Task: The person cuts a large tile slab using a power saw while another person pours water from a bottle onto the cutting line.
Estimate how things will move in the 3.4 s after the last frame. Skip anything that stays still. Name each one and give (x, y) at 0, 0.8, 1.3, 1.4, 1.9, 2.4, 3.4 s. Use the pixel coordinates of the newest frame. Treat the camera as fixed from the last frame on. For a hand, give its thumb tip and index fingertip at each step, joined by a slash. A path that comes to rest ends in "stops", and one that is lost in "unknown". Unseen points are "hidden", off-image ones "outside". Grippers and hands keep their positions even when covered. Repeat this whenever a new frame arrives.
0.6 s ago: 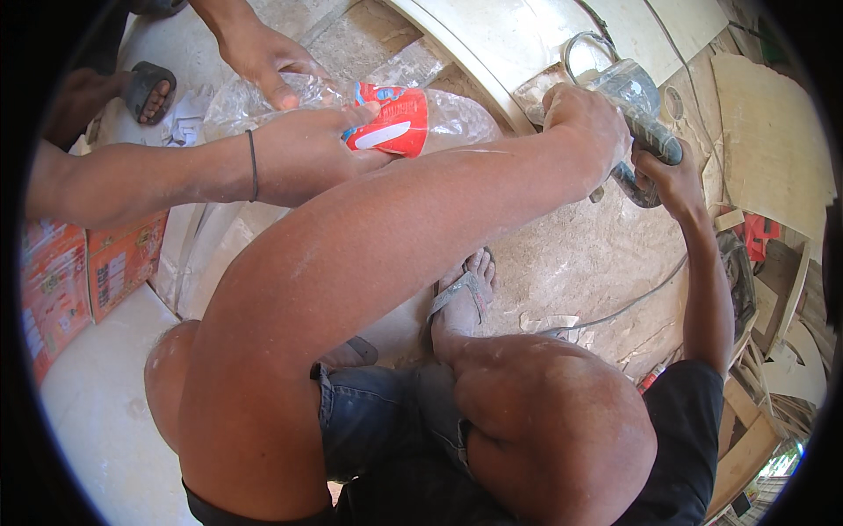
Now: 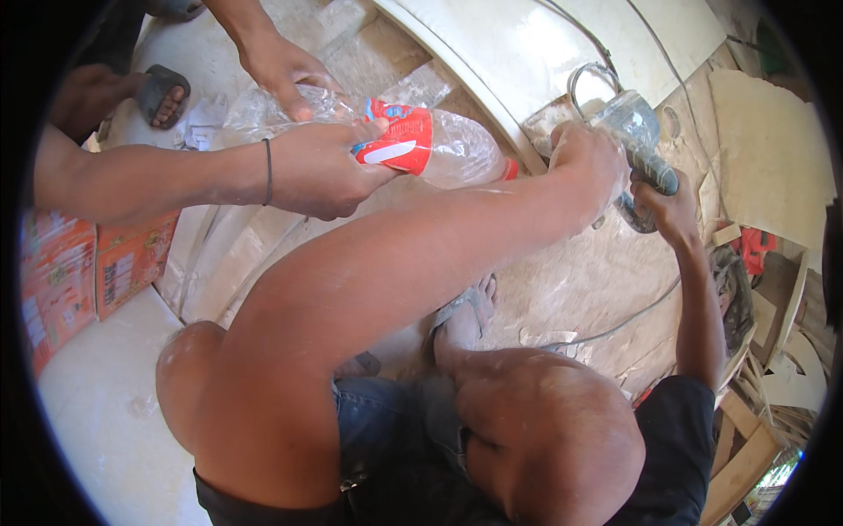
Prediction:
handheld corded power saw: (630, 142) (669, 270) (644, 244) (635, 237) (656, 195) stops
left hand: (586, 185)/(594, 154) (427, 223)/(416, 106) (362, 354)/(361, 241) (357, 335)/(364, 222) outside outside outside
right hand: (637, 185)/(635, 185) (677, 245)/(681, 250) (625, 219)/(640, 207) (613, 210)/(630, 197) (506, 124)/(521, 60) (496, 141)/(504, 102) (494, 143)/(497, 107)

